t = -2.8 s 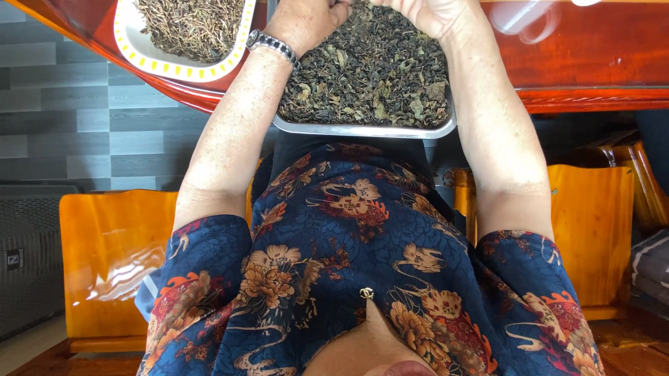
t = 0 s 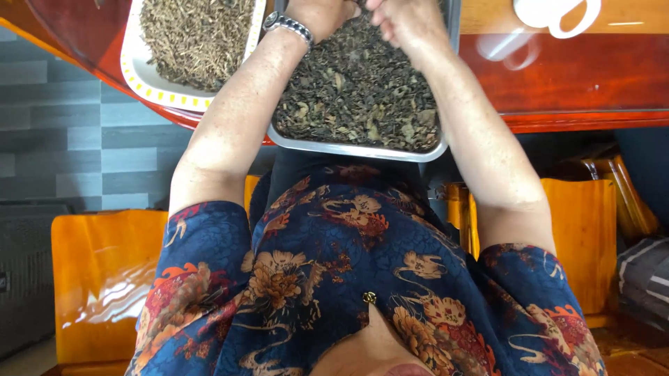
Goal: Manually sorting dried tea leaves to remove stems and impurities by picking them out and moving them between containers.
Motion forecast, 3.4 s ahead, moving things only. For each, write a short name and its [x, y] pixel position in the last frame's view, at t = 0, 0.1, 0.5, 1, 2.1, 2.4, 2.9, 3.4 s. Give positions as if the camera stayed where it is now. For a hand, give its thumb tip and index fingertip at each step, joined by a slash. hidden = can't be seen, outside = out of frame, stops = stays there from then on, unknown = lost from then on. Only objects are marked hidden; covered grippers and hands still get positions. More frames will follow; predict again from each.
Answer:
right hand: [384, 5]/[373, 9] outside/[380, 8] [361, 14]/[363, 14] [364, 12]/[378, 18] outside/[382, 3] outside/[393, 4] [360, 12]/[370, 18] outside/[389, 2]

